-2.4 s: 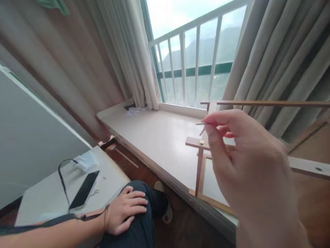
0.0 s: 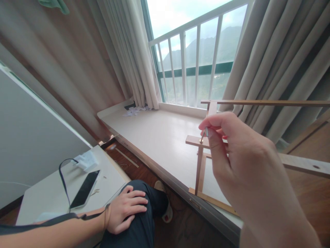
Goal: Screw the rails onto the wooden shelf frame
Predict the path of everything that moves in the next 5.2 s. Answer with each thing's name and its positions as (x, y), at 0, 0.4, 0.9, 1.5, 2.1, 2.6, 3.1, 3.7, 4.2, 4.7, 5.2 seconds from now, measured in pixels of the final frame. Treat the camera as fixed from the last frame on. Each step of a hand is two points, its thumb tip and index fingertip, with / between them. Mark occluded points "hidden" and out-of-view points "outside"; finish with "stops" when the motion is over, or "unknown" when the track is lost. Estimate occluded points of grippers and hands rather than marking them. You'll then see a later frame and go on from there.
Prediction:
silver hex key: (206, 132) (201, 130) (200, 127) (199, 126) (200, 125) (202, 124) (204, 125) (208, 129) stops
right hand: (213, 133)/(201, 134) (209, 133)/(201, 135) (208, 134)/(203, 136) (208, 135)/(203, 137) (207, 134)/(203, 137) (206, 134)/(202, 136) (207, 133)/(204, 136) (211, 134)/(202, 131) (211, 135)/(201, 132) stops

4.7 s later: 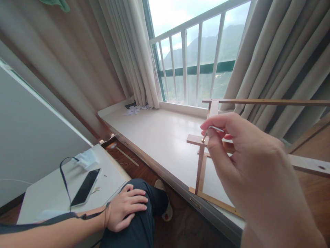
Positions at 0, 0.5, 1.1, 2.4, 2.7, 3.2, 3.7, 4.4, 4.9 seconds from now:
silver hex key: (210, 128) (209, 128) (209, 129) (206, 131) (201, 128) (200, 127) (200, 127) (200, 126) (209, 128)
right hand: (214, 134)/(203, 132) (213, 136)/(203, 134) (213, 136)/(204, 135) (211, 135)/(204, 137) (210, 134)/(205, 140) (210, 135)/(206, 142) (210, 135)/(206, 141) (211, 134)/(207, 143) (212, 134)/(205, 131)

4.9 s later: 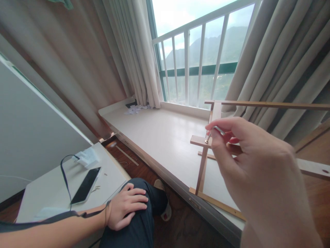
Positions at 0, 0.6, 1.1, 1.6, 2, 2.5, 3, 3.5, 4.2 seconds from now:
silver hex key: (212, 130) (214, 130) (213, 127) (213, 126) (204, 136) (203, 134) (204, 134) (210, 134) (204, 134)
brass screw: (206, 142) (207, 142) (205, 142) (202, 142) (200, 142) (197, 141) (199, 143) (203, 143) (198, 143)
right hand: (216, 135)/(208, 133) (214, 136)/(207, 136) (213, 134)/(208, 135) (207, 136)/(206, 139) (201, 129)/(216, 148) (200, 125)/(225, 148) (200, 126)/(232, 152) (211, 127)/(234, 142) (203, 125)/(230, 133)

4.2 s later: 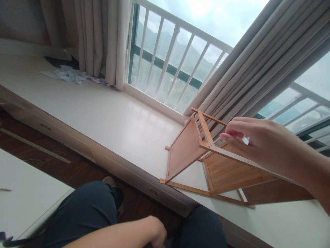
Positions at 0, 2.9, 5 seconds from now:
left hand: outside/(159, 247) outside outside

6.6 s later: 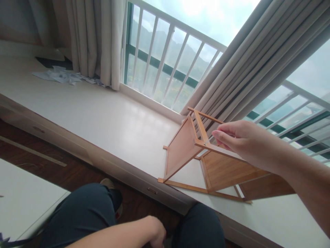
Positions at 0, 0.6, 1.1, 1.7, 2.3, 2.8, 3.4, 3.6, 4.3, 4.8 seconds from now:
left hand: outside outside outside/(160, 247) outside outside outside outside/(160, 247) stops
right hand: (212, 134)/(224, 149) (213, 134)/(223, 147) (212, 134)/(225, 148) (213, 135)/(223, 144) (212, 137)/(232, 153) (211, 136)/(231, 153) (212, 135)/(228, 149) (212, 134)/(224, 147) (213, 134)/(221, 145) (211, 135)/(233, 151)

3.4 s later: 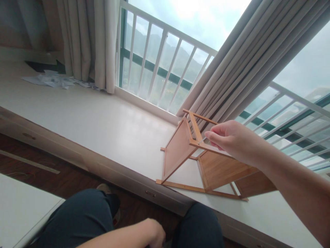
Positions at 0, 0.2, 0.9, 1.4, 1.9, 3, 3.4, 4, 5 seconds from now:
wooden shelf frame: (218, 165) (218, 165) (218, 165) (218, 165) (218, 165) (218, 165) (218, 165) (218, 165) (193, 146)
left hand: outside outside outside outside outside outside (170, 239)/(169, 240) (190, 227)/(184, 226) unknown
right hand: (205, 136)/(220, 148) (205, 134)/(216, 146) (206, 134)/(214, 145) (204, 135)/(225, 149) (204, 132)/(222, 146) (209, 130)/(227, 140) (211, 129)/(220, 140) (211, 121)/(222, 130) (259, 221)/(243, 223)

